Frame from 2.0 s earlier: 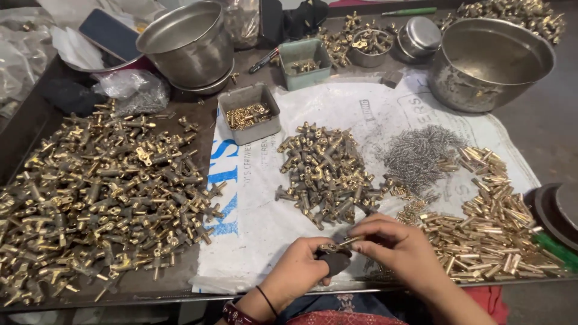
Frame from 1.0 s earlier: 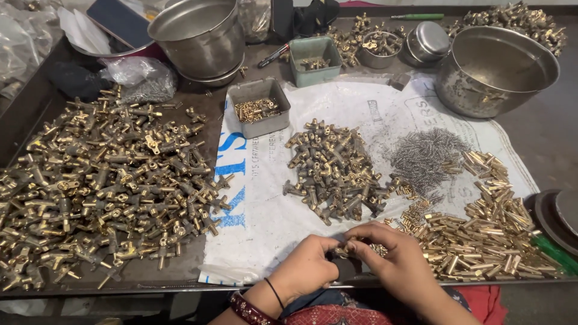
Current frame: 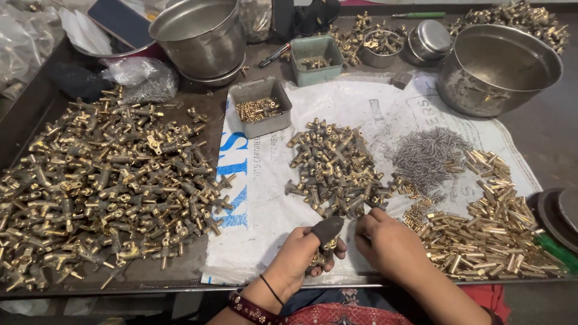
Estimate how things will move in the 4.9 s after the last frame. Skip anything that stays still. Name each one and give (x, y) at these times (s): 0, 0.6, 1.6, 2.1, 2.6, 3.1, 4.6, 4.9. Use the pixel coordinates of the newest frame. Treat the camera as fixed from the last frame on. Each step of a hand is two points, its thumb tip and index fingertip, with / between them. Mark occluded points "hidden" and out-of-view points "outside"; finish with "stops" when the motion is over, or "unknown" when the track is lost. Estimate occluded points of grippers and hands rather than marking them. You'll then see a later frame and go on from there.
brass valve body: (329, 245) (326, 245) (350, 214) hidden hidden hidden hidden hidden
brass valve body: hidden hidden hidden (336, 233) (342, 241) (339, 241) (344, 251) (339, 250)
left hand: (330, 224)/(340, 247) (321, 222)/(337, 240) (336, 235)/(340, 254) (343, 249)/(352, 233) (348, 255)/(351, 242) (343, 256)/(352, 245) (352, 267)/(355, 260) (347, 267)/(357, 262)
right hand: (358, 239)/(361, 230) (358, 242)/(360, 233) (360, 223)/(356, 202) (362, 245)/(356, 232) (365, 238)/(363, 224) (442, 197)/(451, 185) (357, 241)/(358, 246) (353, 245)/(355, 241)

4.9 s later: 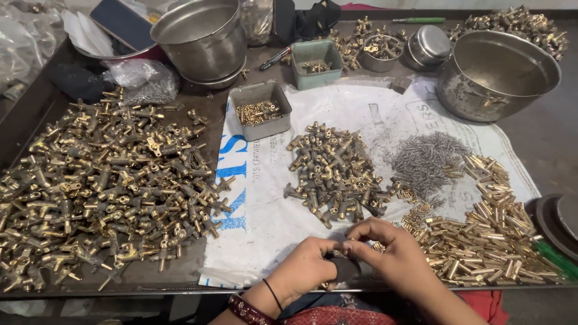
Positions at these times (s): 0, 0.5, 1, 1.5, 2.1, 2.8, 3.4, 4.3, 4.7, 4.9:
brass valve body: (338, 252) (328, 247) (325, 248) (326, 258) (330, 251) (328, 251) (334, 253) hidden hidden hidden
left hand: (346, 269)/(355, 264) (331, 228)/(336, 254) (322, 229)/(334, 246) (333, 234)/(341, 253) (326, 229)/(337, 243) (320, 235)/(335, 241) (330, 236)/(338, 247) (348, 242)/(356, 252) (342, 239)/(358, 244) (341, 241)/(352, 234)
right hand: (352, 247)/(354, 243) (367, 244)/(360, 233) (344, 253)/(344, 245) (340, 258)/(344, 248) (336, 257)/(344, 243) (342, 253)/(344, 242) (348, 256)/(352, 247) (429, 195)/(430, 185) (408, 188)/(406, 177) (395, 211)/(392, 198)

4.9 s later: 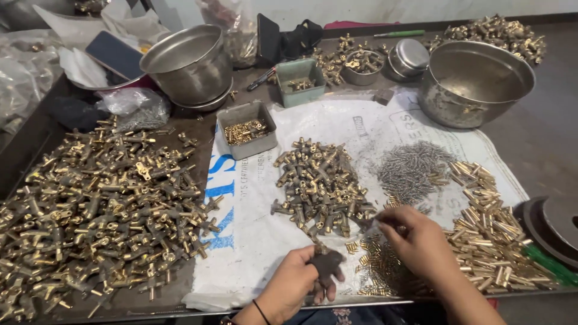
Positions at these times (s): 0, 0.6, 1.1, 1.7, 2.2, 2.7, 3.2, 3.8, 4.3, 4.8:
brass valve body: (321, 250) (328, 261) (331, 264) (311, 247) (319, 286) (318, 263) (311, 249) (327, 267) (331, 263) (335, 265)
left hand: (328, 260)/(339, 253) (341, 278)/(350, 265) (340, 281)/(353, 271) (325, 254)/(330, 242) (314, 298)/(321, 286) (315, 272)/(324, 255) (316, 266)/(328, 251) (329, 284)/(340, 267) (338, 279)/(343, 261) (345, 273)/(346, 260)
right hand: (381, 227)/(378, 214) (387, 239)/(389, 226) (369, 258)/(361, 253) (347, 293)/(348, 293) (377, 302)/(375, 294) (401, 280)/(396, 268) (375, 264)/(370, 249) (361, 268)/(363, 254) (366, 263)/(361, 249) (368, 264)/(368, 232)

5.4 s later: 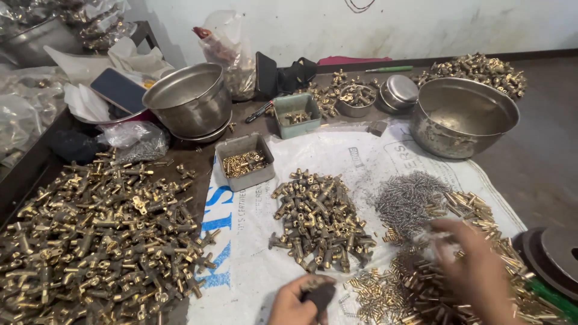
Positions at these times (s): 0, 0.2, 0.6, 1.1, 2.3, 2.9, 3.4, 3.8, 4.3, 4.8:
brass valve body: (312, 284) (311, 284) (334, 297) (332, 306) (319, 305) (364, 244) hidden hidden hidden hidden
left hand: (335, 296)/(337, 287) (328, 291)/(330, 283) (339, 318)/(349, 304) outside/(347, 318) (314, 285)/(327, 294) (322, 291)/(337, 294) (328, 304)/(333, 284) (329, 296)/(338, 280) (337, 301)/(339, 282) (342, 305)/(339, 291)
right hand: (422, 248)/(420, 233) (470, 256)/(465, 246) (361, 287)/(356, 280) (347, 297)/(341, 290) (333, 307)/(335, 296) (356, 255)/(365, 240) (359, 262)/(357, 253) (359, 265)/(355, 253) (352, 288)/(349, 281) (436, 256)/(445, 252)

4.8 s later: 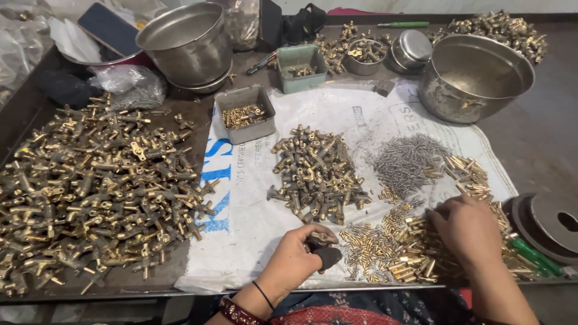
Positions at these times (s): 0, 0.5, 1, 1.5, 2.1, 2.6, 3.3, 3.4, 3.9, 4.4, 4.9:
brass valve body: (323, 238) (328, 252) (332, 249) (313, 241) (312, 249) (358, 197) hidden hidden hidden hidden hidden
brass valve body: hidden hidden hidden hidden hidden hidden (308, 232) (310, 232) (323, 247) (320, 244) (328, 250)
left hand: (338, 253)/(335, 241) (335, 264)/(343, 252) (331, 266)/(344, 255) (310, 226)/(321, 247) (306, 235)/(321, 240) (327, 237)/(328, 262) (315, 241)/(318, 235) (320, 241)/(321, 233) (330, 260)/(338, 247) (330, 253)/(334, 245) (335, 265)/(343, 253)
right hand: (432, 215)/(441, 212) (347, 238)/(340, 229) (345, 248)/(339, 238) (378, 192)/(373, 187) (323, 250)/(325, 241) (359, 207)/(360, 192) (341, 250)/(336, 242) (341, 249)/(339, 239) (347, 247)/(344, 240) (430, 202)/(434, 194) (350, 234)/(344, 230)

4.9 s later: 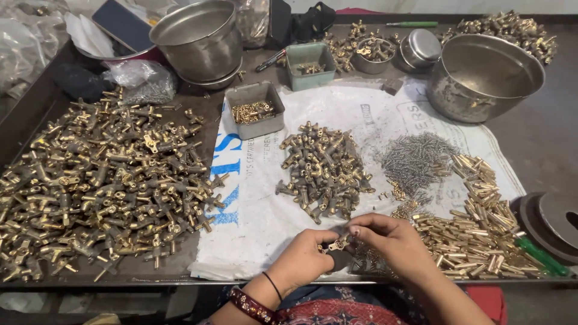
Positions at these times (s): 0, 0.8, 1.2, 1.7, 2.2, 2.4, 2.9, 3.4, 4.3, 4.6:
brass valve body: (335, 246) (323, 248) (318, 238) (327, 238) hidden hidden hidden hidden hidden hidden
left hand: (341, 261)/(350, 249) (332, 227)/(335, 250) (315, 219)/(327, 236) (322, 223)/(333, 241) (333, 241)/(336, 229) (337, 243)/(343, 226) (328, 240)/(342, 226) (338, 254)/(346, 238) (338, 245)/(341, 237) (344, 250)/(350, 244)
right hand: (357, 230)/(351, 226) (384, 201)/(380, 194) (334, 243)/(335, 235) (341, 235)/(343, 232) (374, 196)/(373, 191) (357, 227)/(358, 220) (357, 240)/(356, 228) (359, 244)/(347, 233) (473, 200)/(484, 196) (404, 206)/(396, 196)

